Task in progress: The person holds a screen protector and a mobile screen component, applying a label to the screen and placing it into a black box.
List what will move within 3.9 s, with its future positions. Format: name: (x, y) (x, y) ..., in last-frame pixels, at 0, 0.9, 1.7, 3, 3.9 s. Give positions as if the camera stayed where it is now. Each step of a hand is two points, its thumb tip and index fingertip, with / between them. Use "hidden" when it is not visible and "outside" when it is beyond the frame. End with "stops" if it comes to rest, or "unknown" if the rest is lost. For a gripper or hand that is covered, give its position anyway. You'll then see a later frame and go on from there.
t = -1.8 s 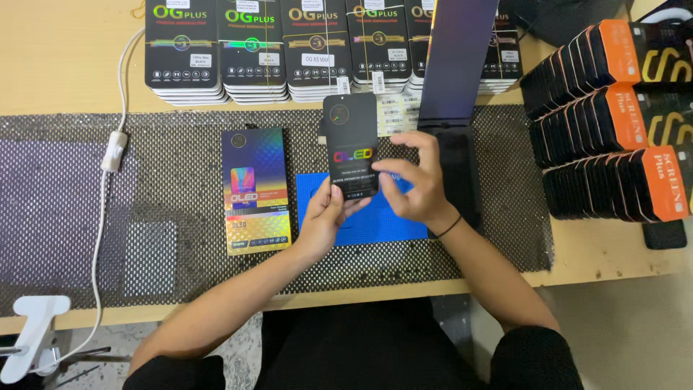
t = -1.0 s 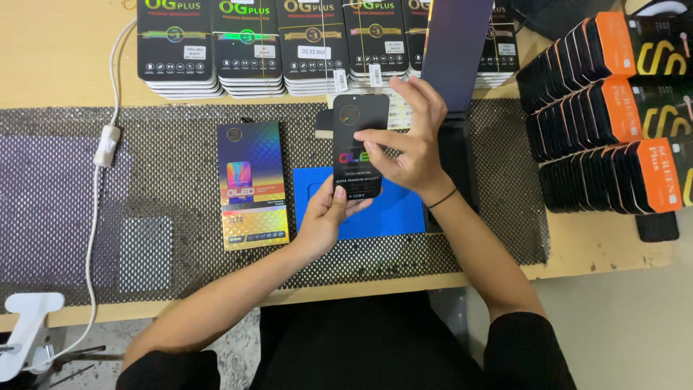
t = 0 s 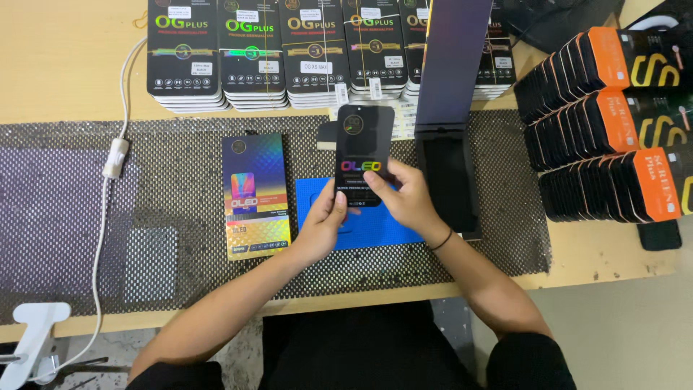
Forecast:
OLED phone screen component: (363, 155) (353, 176) (345, 182) (321, 163) (340, 152)
left hand: (341, 192)/(354, 183) (324, 172)/(332, 192) (321, 166)/(325, 195) (301, 157)/(311, 170) (333, 181)/(328, 146)
right hand: (363, 175)/(360, 162) (361, 189)/(353, 186) (350, 194)/(345, 199) (357, 197)/(348, 193) (353, 202)/(358, 178)

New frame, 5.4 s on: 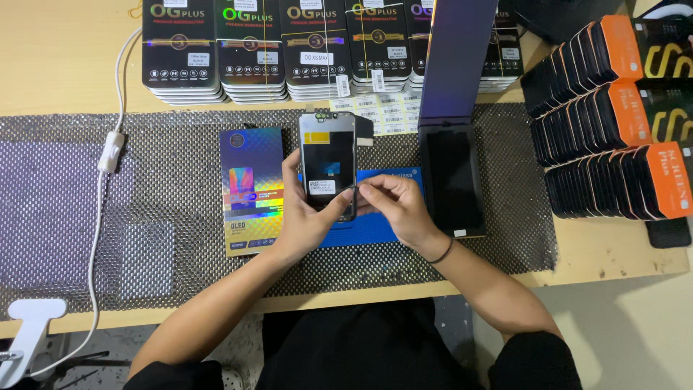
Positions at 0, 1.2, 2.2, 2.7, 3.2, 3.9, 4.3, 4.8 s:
OLED phone screen component: (328, 166) (327, 169) (330, 168) (332, 166) (341, 174) stops
left hand: (336, 192)/(302, 148) (339, 193)/(301, 150) (343, 195)/(310, 152) (340, 195)/(304, 148) (348, 205)/(321, 153) stops

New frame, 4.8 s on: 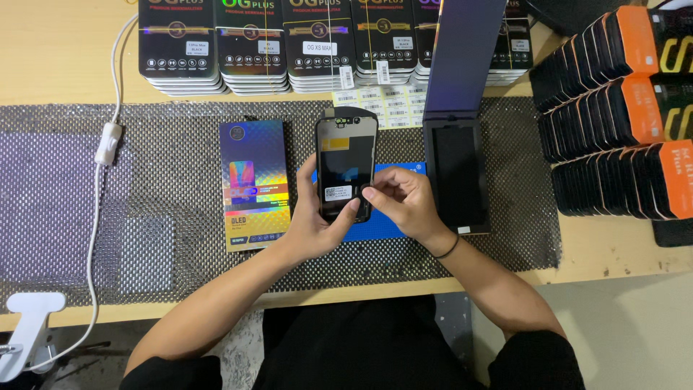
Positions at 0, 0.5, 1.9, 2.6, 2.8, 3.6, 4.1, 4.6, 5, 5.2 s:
OLED phone screen component: (345, 170) (347, 169) (337, 158) (420, 102) (451, 88) (452, 87) (394, 119) (344, 166) (341, 174) (340, 176)
black squeegee with felt edge: (351, 112) (351, 112) (351, 112) (351, 112) (351, 112) (360, 130) (353, 132) (346, 134) (340, 136) (340, 136)
left hand: (350, 202)/(325, 150) (354, 206)/(328, 147) (343, 193)/(313, 139) (324, 176)/(317, 155) (326, 175)/(317, 156) (345, 144)/(344, 114) (349, 132)/(363, 109) (342, 174)/(344, 143) (319, 161)/(331, 144) (311, 159)/(327, 145)
right hand: (367, 191)/(368, 184) (368, 189)/(369, 183) (366, 187)/(362, 171) (439, 133)/(438, 110) (465, 125)/(468, 98) (470, 122)/(473, 96) (418, 148)/(421, 121) (371, 190)/(373, 164) (368, 194)/(367, 175) (368, 195)/(367, 177)

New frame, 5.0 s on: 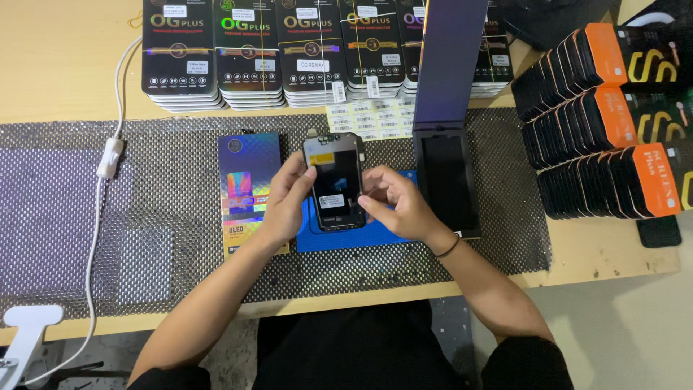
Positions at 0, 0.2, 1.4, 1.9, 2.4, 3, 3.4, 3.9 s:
OLED phone screen component: (335, 182) (334, 184) (331, 187) (330, 192) (345, 201) (352, 203) (357, 200) (354, 189)
left hand: (313, 170)/(325, 154) (306, 169)/(321, 156) (306, 172)/(323, 151) (306, 178)/(322, 158) (323, 188)/(338, 164) (332, 197)/(348, 167) (342, 213)/(337, 152) (343, 199)/(346, 184)
right hand: (361, 201)/(360, 183) (362, 202)/(359, 184) (359, 201)/(358, 186) (354, 204)/(362, 161) (349, 195)/(332, 186) (337, 193)/(339, 188) (345, 189)/(346, 188) (349, 188)/(353, 187)

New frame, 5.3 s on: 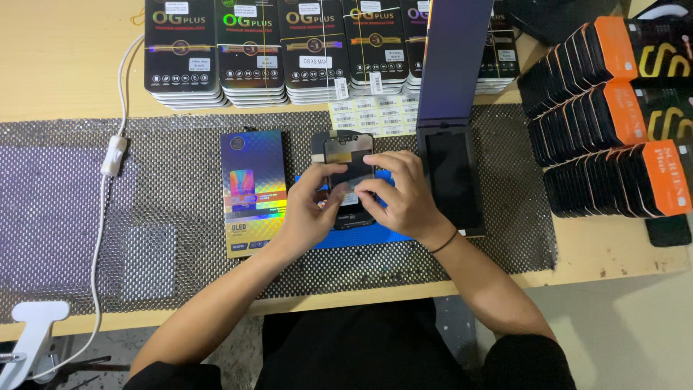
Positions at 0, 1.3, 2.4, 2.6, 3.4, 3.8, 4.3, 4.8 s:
OLED phone screen component: (350, 182) (349, 181) (362, 194) stops
small white barcode label: (341, 89) (338, 81) (367, 176) (370, 177) (366, 183) stops
left hand: (343, 186)/(345, 169) (340, 185)/(343, 190) (355, 197)/(359, 196) (355, 197)/(360, 197) (352, 197)/(356, 202) stops
right hand: (357, 188)/(362, 188) (338, 84)/(343, 87) (369, 173)/(362, 166) (380, 171)/(361, 164) (364, 183)/(361, 167) (359, 185)/(358, 167) (359, 187)/(366, 166) (367, 185)/(389, 139)

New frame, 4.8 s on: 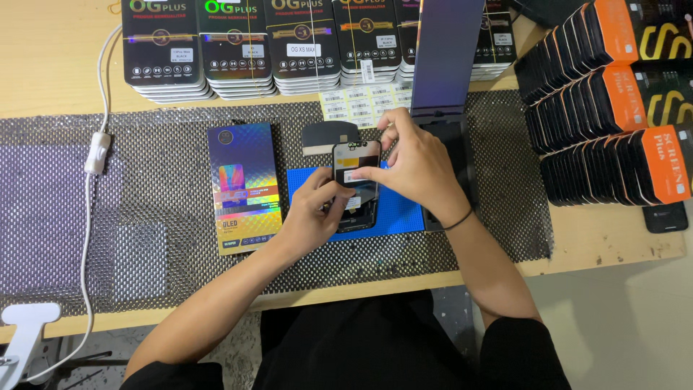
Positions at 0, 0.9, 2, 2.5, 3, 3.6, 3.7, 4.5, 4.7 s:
OLED phone screen component: (355, 187) (354, 188) (351, 189) (374, 203) stops
small white barcode label: (354, 175) (357, 176) (347, 176) (371, 188) stops
black squeegee with felt edge: (328, 135) (328, 135) (328, 135) (328, 135) (326, 137) (362, 163) (368, 184) (373, 194) (371, 193)
left hand: (345, 189)/(349, 198) (346, 190)/(354, 180) (320, 163)/(314, 145) (353, 220)/(358, 173) (353, 222)/(358, 180) (354, 221)/(354, 174) stops
right hand: (360, 178)/(381, 129) (370, 159)/(364, 147) (372, 180)/(362, 162) (389, 198)/(387, 157) (330, 153)/(329, 120) (369, 164)/(364, 169) (382, 178)/(373, 187) (399, 184)/(381, 200) (397, 182)/(379, 199)

